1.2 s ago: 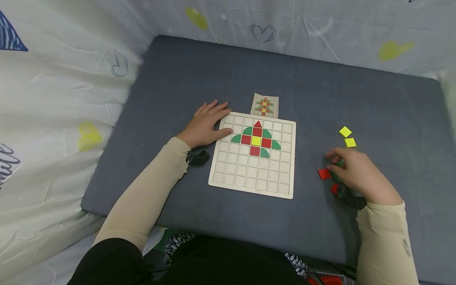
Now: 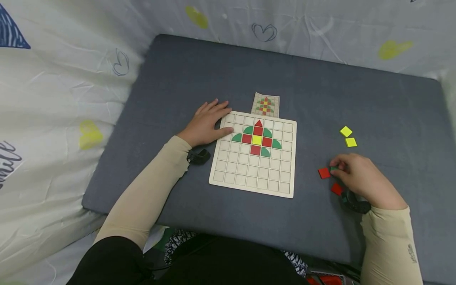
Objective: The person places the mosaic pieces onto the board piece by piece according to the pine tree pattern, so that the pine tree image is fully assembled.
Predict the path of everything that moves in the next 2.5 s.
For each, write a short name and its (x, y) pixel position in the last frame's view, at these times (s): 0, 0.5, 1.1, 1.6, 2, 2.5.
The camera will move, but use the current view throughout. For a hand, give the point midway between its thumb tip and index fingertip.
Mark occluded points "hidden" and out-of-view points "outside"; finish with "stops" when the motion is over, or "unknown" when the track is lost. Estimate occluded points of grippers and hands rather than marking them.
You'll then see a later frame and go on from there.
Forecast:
green quarter-circle tile: (333, 169) (328, 161) (311, 151) (296, 143) (288, 139) (273, 135)
right hand: (330, 170) (326, 160) (313, 149) (300, 143) (292, 139) (275, 134)

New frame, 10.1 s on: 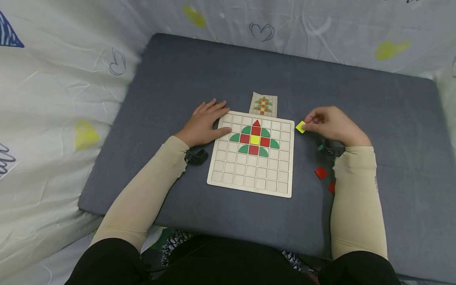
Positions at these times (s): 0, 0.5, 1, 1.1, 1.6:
yellow square tile: (301, 127) (286, 131) (275, 137) (272, 138) (261, 146)
right hand: (302, 126) (287, 130) (277, 136) (274, 138) (263, 146)

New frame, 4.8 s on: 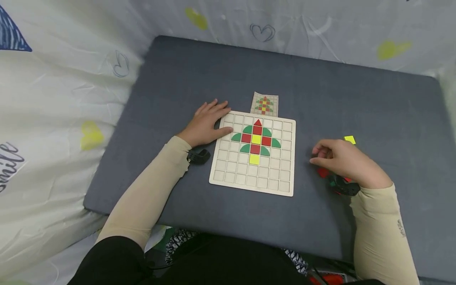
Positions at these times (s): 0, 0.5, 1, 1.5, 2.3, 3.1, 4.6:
red square tile: (323, 172) (321, 170) (319, 168) (310, 166) (289, 159) (258, 152) (244, 158)

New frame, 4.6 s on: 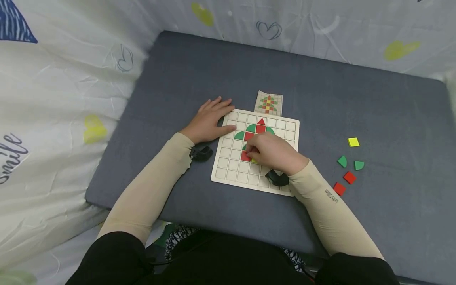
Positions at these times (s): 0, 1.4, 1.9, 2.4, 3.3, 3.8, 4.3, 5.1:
red square tile: (340, 188) hidden hidden hidden (340, 188) (331, 180) (315, 171) (303, 163)
right hand: (247, 156) (273, 160) (293, 166) (316, 173) (336, 187) (326, 183) (313, 174) (302, 161)

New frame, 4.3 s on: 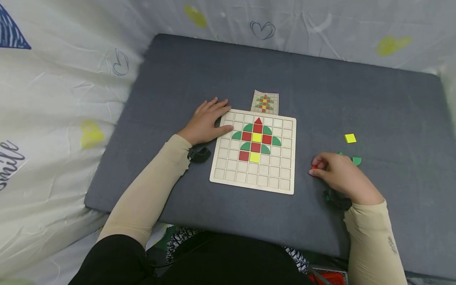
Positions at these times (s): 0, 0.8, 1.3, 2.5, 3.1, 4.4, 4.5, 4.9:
red square tile: (313, 168) (301, 161) (285, 152) (265, 159) stops
right hand: (311, 171) (299, 159) (284, 151) (261, 157) (260, 159) (297, 146) (301, 145) (325, 146)

